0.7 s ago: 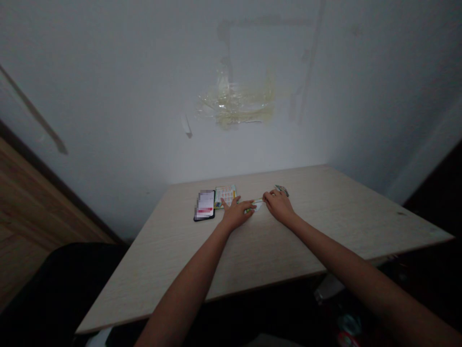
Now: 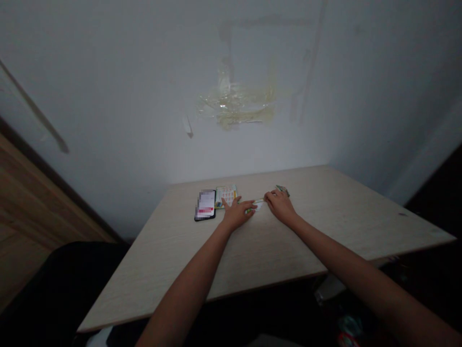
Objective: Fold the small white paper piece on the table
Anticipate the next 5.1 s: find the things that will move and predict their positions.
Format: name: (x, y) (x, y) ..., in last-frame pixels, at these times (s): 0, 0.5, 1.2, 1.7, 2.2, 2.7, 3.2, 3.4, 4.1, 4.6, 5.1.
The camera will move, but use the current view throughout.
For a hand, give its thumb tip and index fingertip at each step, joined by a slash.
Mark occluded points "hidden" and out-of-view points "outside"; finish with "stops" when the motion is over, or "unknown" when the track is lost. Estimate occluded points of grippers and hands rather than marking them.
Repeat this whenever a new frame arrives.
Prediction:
right hand: (268, 200)/(266, 200) (266, 201)/(264, 202) (264, 208)/(261, 209) (263, 211)/(259, 212) (265, 208)/(259, 207) (261, 210)/(257, 208) (259, 212)/(257, 209) (259, 211)/(257, 209) stops

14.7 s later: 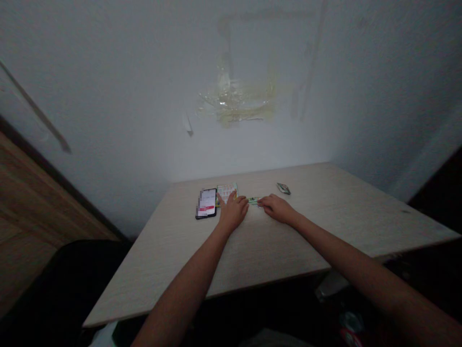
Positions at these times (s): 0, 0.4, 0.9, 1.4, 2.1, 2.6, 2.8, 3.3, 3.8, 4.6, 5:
left hand: (248, 205)/(251, 202) (250, 207)/(252, 205) (252, 209)/(255, 206) (256, 211)/(259, 207) (257, 212)/(261, 210) (253, 206)/(254, 206) (248, 203)/(250, 203) (250, 205)/(252, 206) (251, 205)/(252, 207) (256, 208)/(257, 209) (254, 207)/(256, 205)

